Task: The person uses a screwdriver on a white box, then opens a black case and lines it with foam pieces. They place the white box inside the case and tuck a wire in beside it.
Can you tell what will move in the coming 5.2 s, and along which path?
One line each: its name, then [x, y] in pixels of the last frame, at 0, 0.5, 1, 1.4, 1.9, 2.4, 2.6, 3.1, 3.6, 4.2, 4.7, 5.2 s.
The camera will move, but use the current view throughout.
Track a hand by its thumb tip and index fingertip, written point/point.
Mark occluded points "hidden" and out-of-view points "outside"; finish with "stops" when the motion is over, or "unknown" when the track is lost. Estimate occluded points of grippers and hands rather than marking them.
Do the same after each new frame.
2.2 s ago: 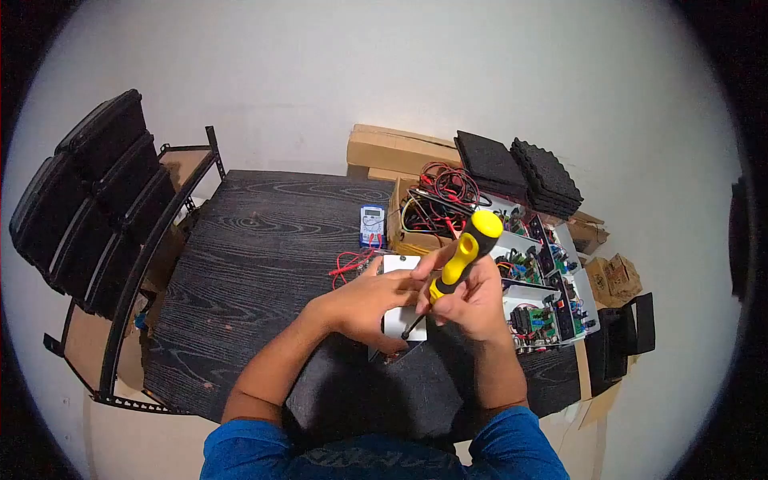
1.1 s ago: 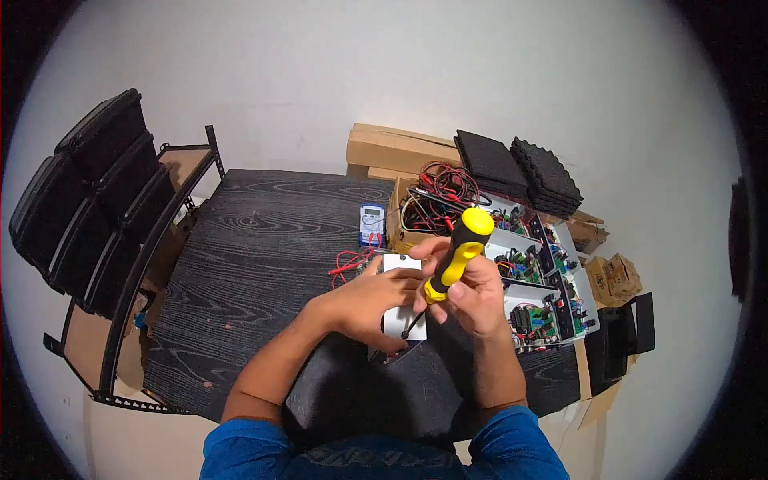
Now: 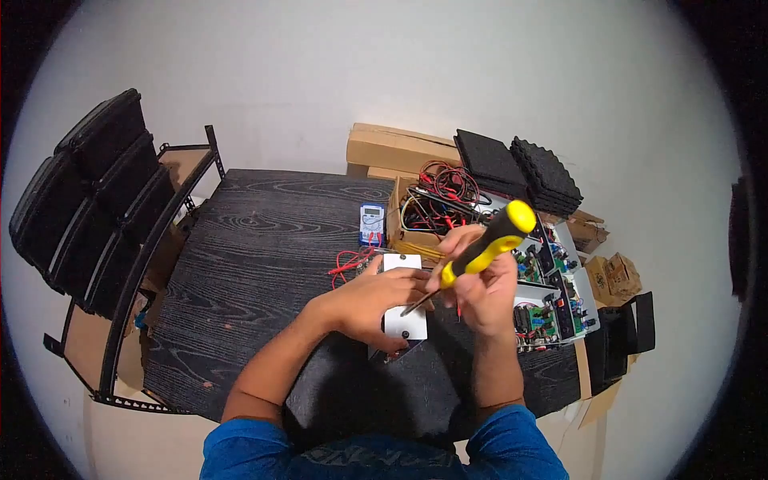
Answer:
yellow and black screwdriver: [468, 260] [448, 249] hidden hidden hidden [443, 285] stops
white metal box: [403, 306] [405, 306] [406, 305] [432, 304] [437, 307] [384, 326] [384, 328] [385, 331] [381, 331] [382, 311] [391, 305] [393, 308]
right hand: [455, 282]/[454, 243] [443, 258]/[446, 251] [432, 296]/[436, 289] [443, 271]/[437, 260] [459, 271]/[452, 264] [440, 295]/[439, 281] [436, 299]/[436, 284] [402, 330]/[403, 292] [376, 366]/[364, 306] [395, 356]/[403, 269] [395, 352]/[415, 256] [400, 355]/[408, 259]

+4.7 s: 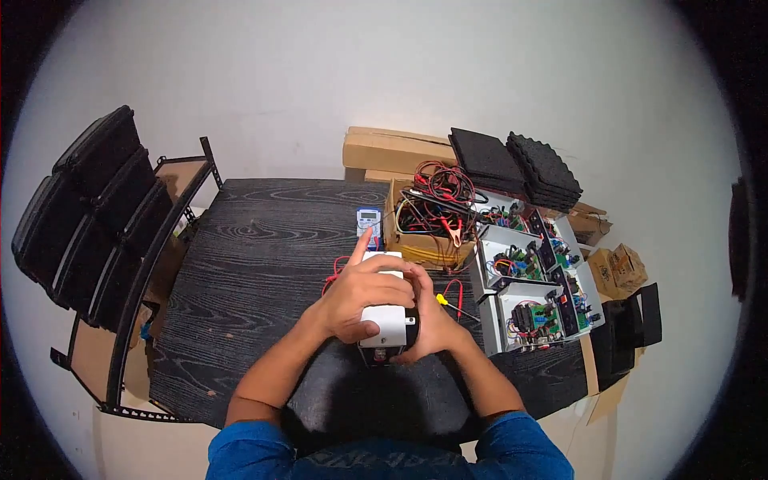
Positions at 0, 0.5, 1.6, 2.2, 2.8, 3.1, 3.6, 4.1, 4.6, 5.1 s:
small black screw: hidden hidden hidden hidden [402, 235] [390, 256] [372, 261] [374, 261] stops
left hand: [380, 338]/[409, 305] [392, 341]/[408, 310] [397, 362]/[410, 330] [383, 313]/[407, 294] [359, 232]/[399, 260] [356, 234]/[393, 258] [358, 233]/[394, 255] [358, 232]/[394, 252] [359, 233]/[393, 258] [363, 233]/[398, 261]
right hand: [392, 358]/[408, 260] [397, 360]/[402, 263] [377, 269]/[383, 269] [369, 272]/[371, 269] [408, 237]/[410, 233] [397, 257]/[399, 252] [375, 264]/[376, 256] [380, 262]/[373, 253] [374, 266]/[380, 255] [408, 268]/[417, 264]

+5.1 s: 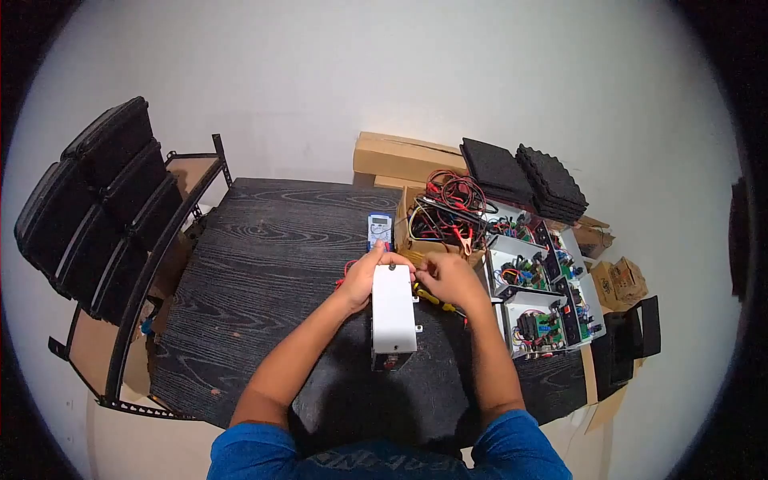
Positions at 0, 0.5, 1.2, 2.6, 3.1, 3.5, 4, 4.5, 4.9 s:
yellow and black screwdriver: [440, 304] [428, 296] [417, 290] [439, 209] [418, 196] [421, 194] [440, 250] [435, 301] hidden
left hand: [379, 238]/[412, 266] [378, 239]/[410, 266] [382, 240]/[413, 266] [395, 250]/[410, 268] [389, 243]/[413, 268] [390, 243]/[412, 269] [391, 246]/[412, 267] [409, 321]/[419, 304] [410, 327]/[413, 313]
right hand: [420, 274]/[429, 270] [397, 277]/[400, 275] [425, 291]/[433, 281] [437, 204]/[438, 183] [413, 198]/[413, 182] [402, 201]/[427, 175] [433, 256]/[439, 238] [434, 309]/[438, 297] [407, 274]/[411, 269]

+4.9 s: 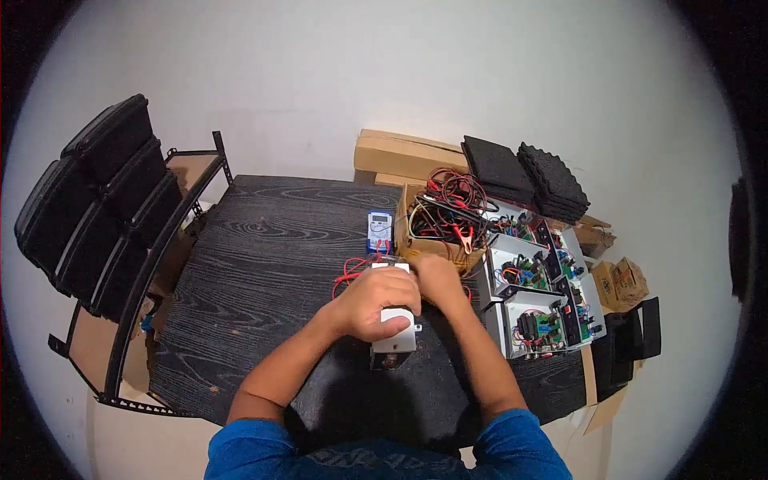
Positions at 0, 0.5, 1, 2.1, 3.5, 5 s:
yellow and black screwdriver: hidden hidden hidden [444, 304] [444, 304] [506, 293]
white metal box: [394, 317] [392, 316] [397, 316] [406, 314] [412, 314] [416, 315]
left hand: [408, 326]/[412, 313] [404, 323]/[408, 312] [413, 314]/[416, 317] [414, 365]/[430, 334] [423, 361]/[436, 334] [431, 352]/[438, 340]
right hand: [407, 272]/[411, 268] [378, 269]/[379, 272] [397, 262]/[394, 257] [422, 357]/[421, 346] [420, 347]/[435, 330] [518, 303]/[509, 259]

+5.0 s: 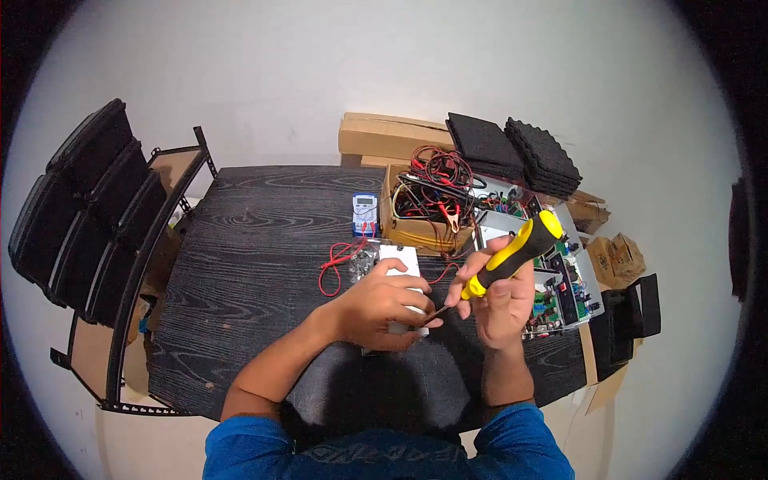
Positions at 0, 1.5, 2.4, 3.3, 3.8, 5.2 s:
yellow and black screwdriver: [490, 274] [468, 270] [468, 272] [457, 269] [457, 272] [479, 238]
left hand: [417, 337]/[424, 325] [405, 340]/[424, 321] [400, 341]/[425, 322] stops
right hand: [502, 284]/[491, 237] [451, 289]/[452, 249] [480, 284]/[453, 249] [452, 295]/[435, 253] [458, 293]/[446, 263] [491, 250]/[463, 220]

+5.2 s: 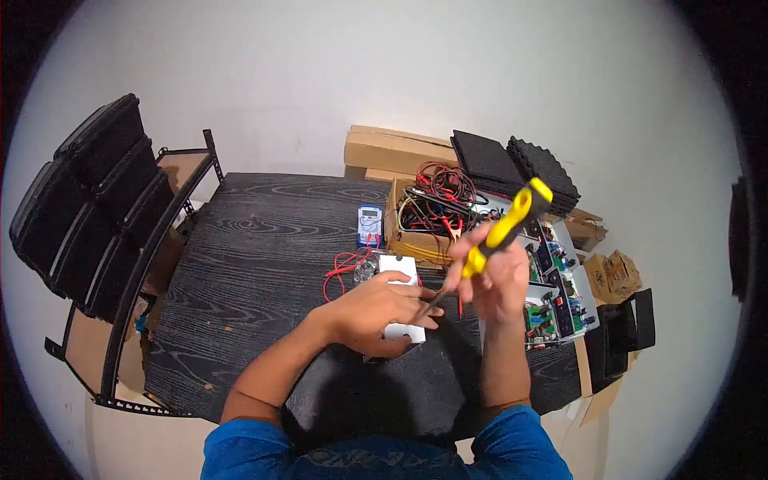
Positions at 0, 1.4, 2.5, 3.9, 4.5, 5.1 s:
yellow and black screwdriver: [486, 248] [440, 196] [435, 190] [429, 189] stops
right hand: [497, 259]/[472, 232] [425, 199]/[427, 185] [419, 199]/[426, 186] [412, 195]/[417, 180] [406, 196]/[418, 183] [405, 198]/[414, 179]

